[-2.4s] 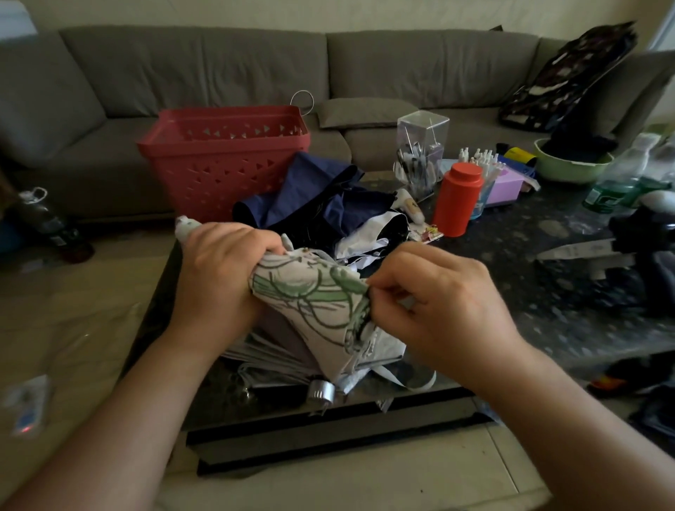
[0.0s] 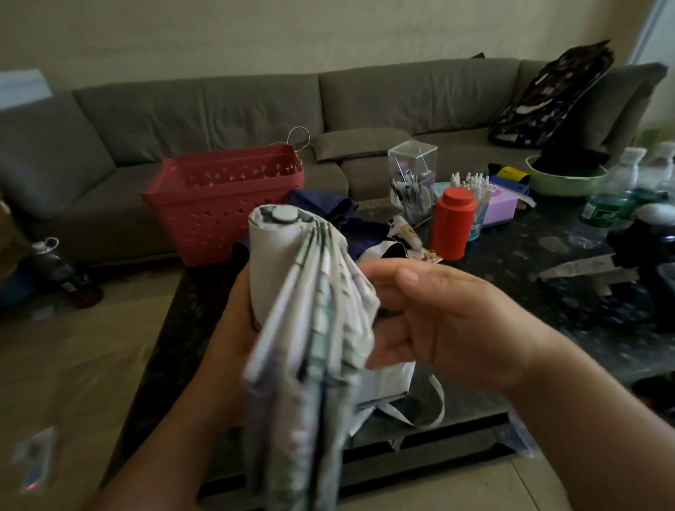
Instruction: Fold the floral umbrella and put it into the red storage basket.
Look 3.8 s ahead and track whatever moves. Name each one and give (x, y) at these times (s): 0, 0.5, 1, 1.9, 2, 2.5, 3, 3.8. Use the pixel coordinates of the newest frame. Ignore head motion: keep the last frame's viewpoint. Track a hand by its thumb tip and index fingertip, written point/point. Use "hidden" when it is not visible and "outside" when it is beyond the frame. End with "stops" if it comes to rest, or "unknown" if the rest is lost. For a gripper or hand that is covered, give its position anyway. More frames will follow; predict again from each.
white and green floral umbrella: (304, 327) (366, 312) (408, 303) (347, 272) (335, 275) (275, 290) (293, 312) (322, 331)

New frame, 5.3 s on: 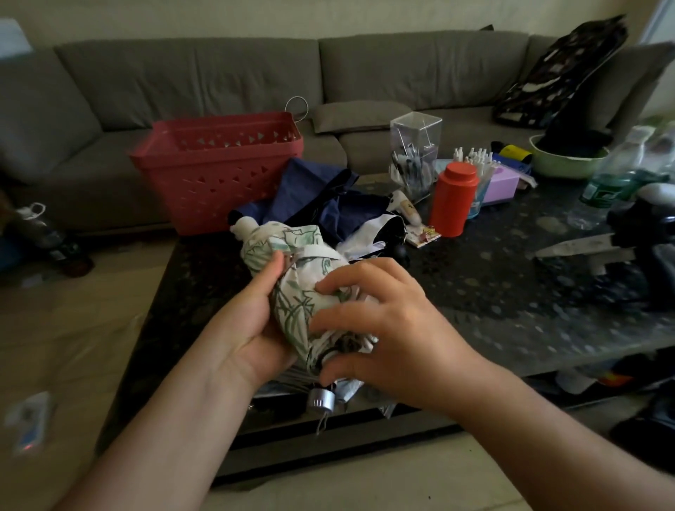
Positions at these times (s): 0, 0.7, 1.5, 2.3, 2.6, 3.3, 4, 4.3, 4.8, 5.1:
white and green floral umbrella: (298, 284) (307, 309) (289, 288) (284, 280) (302, 299) (323, 303) (317, 315) (315, 300) (292, 303) (291, 295)
left hand: (285, 248)/(330, 267) (301, 258)/(342, 277) (301, 251)/(298, 251) (289, 241)/(285, 240) (302, 256)/(333, 264) (324, 273)/(346, 278) (307, 261)/(358, 282) (296, 256)/(341, 261) (310, 267)/(343, 275) (301, 258)/(324, 270)
right hand: (316, 377)/(309, 325) (338, 281)/(327, 260) (335, 323)/(323, 305) (326, 291)/(323, 283) (360, 259)/(342, 258) (328, 280)/(341, 303) (364, 258)/(384, 291) (364, 265)/(369, 288) (311, 333)/(285, 290) (325, 320)/(310, 304)

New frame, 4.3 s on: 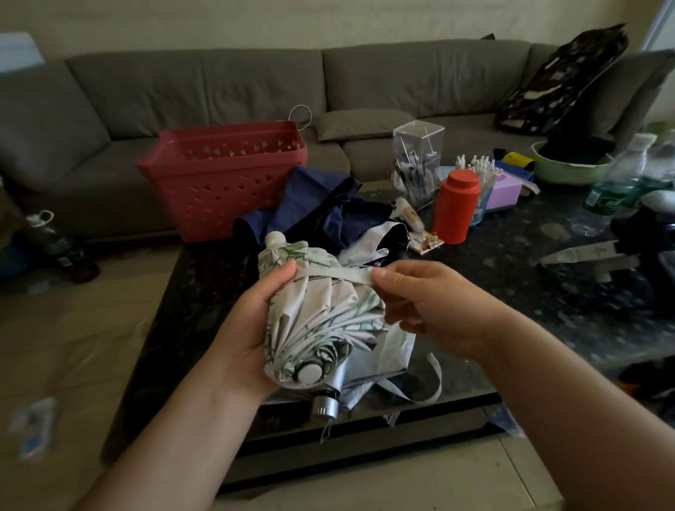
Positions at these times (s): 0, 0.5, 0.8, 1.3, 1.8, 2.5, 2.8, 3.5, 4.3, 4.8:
white and green floral umbrella: (319, 308) (296, 311) (295, 303) (278, 291) (308, 303) (318, 315) (313, 320) (317, 302) (325, 317) (323, 299)
left hand: (300, 264)/(345, 269) (313, 274)/(346, 283) (305, 265)/(327, 277) (285, 258)/(297, 265) (300, 265)/(331, 276) (302, 281)/(334, 289) (312, 269)/(356, 292) (313, 265)/(362, 282) (343, 285)/(341, 273) (342, 318)/(360, 273)
right hand: (367, 273)/(372, 296) (315, 341)/(290, 298) (329, 328)/(314, 312) (316, 310)/(304, 301) (353, 273)/(347, 266) (352, 295)/(364, 297) (348, 295)/(365, 290) (350, 299)/(334, 293) (346, 294)/(332, 287) (339, 291)/(346, 299)

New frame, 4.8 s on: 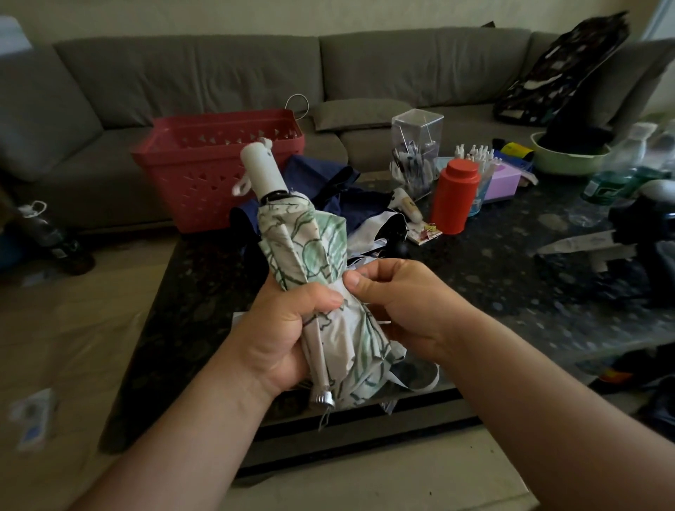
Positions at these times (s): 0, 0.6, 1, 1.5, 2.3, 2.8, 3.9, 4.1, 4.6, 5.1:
white and green floral umbrella: (322, 287) (330, 269) (297, 272) (275, 262) (274, 256) (281, 262) (328, 241) (319, 230) (301, 224) (294, 222)
left hand: (341, 306)/(359, 261) (334, 279)/(346, 252) (332, 266)/(342, 269) (305, 258)/(308, 251) (331, 289)/(337, 254) (330, 302)/(343, 263) (344, 274)/(364, 233) (361, 292)/(365, 243) (342, 287)/(331, 240) (344, 281)/(329, 258)
right hand: (337, 279)/(345, 287) (349, 266)/(361, 269) (315, 297)/(336, 290) (325, 297)/(321, 289) (338, 294)/(347, 292) (337, 302)/(345, 300) (353, 271)/(362, 279) (363, 279)/(368, 278) (366, 285)/(370, 282) (371, 282)/(371, 266)

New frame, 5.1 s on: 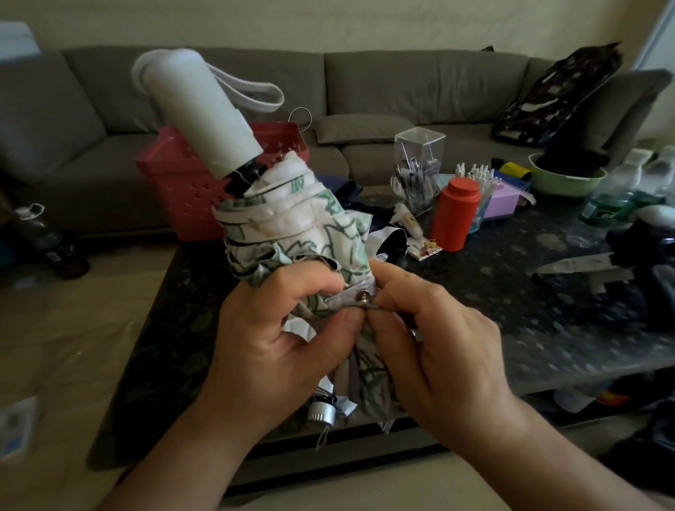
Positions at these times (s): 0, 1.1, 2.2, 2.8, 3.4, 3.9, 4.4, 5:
white and green floral umbrella: (304, 240) (330, 286) (345, 325) (388, 283) (396, 311) (403, 302) (410, 302) (305, 217)
left hand: (353, 301)/(338, 278) (332, 275)/(240, 212) (327, 321)/(351, 281) (406, 330)/(378, 307) (416, 347)/(368, 318) (426, 331)/(372, 309) (426, 364)/(410, 319) (316, 243)/(308, 236)
right hand: (379, 303)/(380, 287) (322, 334)/(320, 310) (363, 357)/(369, 335) (418, 245)/(447, 187) (430, 231)/(431, 253) (402, 260)/(437, 214) (432, 228)/(434, 206) (305, 275)/(310, 247)

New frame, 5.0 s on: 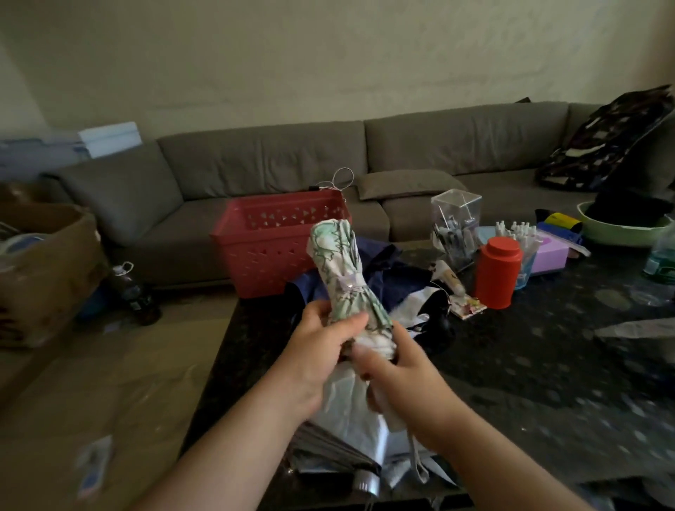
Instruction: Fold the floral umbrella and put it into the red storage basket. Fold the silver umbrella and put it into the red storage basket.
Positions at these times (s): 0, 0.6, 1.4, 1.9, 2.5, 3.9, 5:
white and green floral umbrella: (350, 293) (349, 319) (305, 232) (278, 224) (280, 278) hidden hidden
red perforated storage basket: (280, 238) (280, 238) (280, 238) (280, 238) (282, 239) (271, 275) (273, 283)
silver folding umbrella: (348, 421) (348, 421) (348, 421) (348, 421) (348, 421) (348, 421) (407, 502)
left hand: (360, 315)/(353, 307) (340, 281)/(337, 278) (279, 218)/(274, 213) (245, 222)/(239, 232) (251, 275)/(237, 276) (201, 262)/(190, 250) (399, 483)/(386, 435)
right hand: (350, 347)/(355, 321) (368, 364)/(383, 320) (331, 247)/(338, 222) (297, 221)/(302, 219) (299, 283)/(311, 273) (324, 267)/(315, 242) (403, 418)/(405, 392)

